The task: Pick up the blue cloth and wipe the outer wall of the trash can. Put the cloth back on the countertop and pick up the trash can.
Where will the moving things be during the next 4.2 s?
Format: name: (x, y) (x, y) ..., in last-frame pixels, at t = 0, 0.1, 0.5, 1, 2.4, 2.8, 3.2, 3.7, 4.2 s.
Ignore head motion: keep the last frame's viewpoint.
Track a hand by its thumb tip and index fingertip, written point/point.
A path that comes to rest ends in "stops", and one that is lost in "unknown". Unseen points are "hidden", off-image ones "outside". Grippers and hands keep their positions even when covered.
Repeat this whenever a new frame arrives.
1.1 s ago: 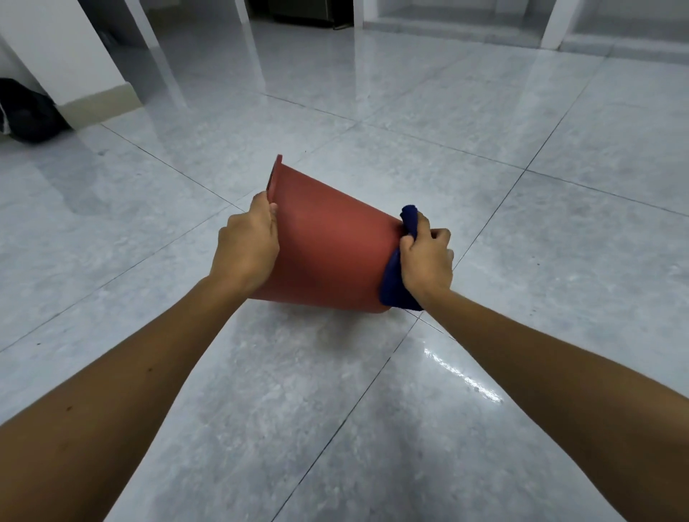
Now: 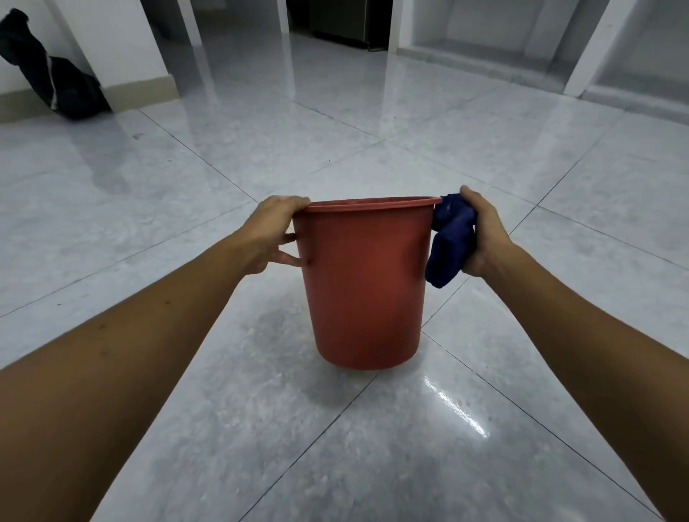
red plastic trash can: (365, 282) (366, 283) (364, 251) (364, 234) stops
blue cloth: (450, 240) (450, 245) (456, 257) (526, 158) hidden hidden hidden hidden hidden
left hand: (305, 199)/(313, 207) (308, 206)/(312, 212) (299, 233)/(312, 219) (334, 179)/(334, 165) unknown
right hand: (456, 191)/(450, 208) (444, 200)/(445, 218) (446, 233)/(445, 230) (536, 129)/(529, 121) unknown

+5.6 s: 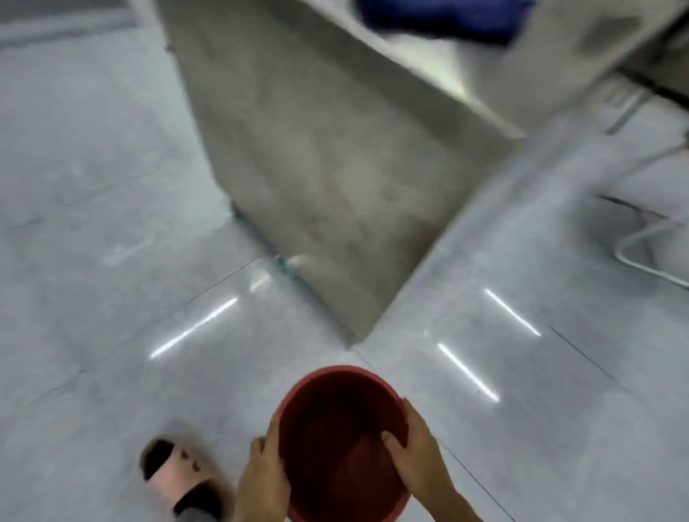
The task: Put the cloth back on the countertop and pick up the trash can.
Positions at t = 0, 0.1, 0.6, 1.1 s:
red plastic trash can: (342, 446) (404, 453) (504, 364) (475, 324)
left hand: (283, 453)/(271, 401) (343, 450)/(334, 395) (471, 351)/(473, 335) (458, 315)/(449, 300)
right hand: (382, 433)/(400, 396) (455, 443)/(472, 416) (569, 367)/(569, 367) (516, 321)/(513, 327)

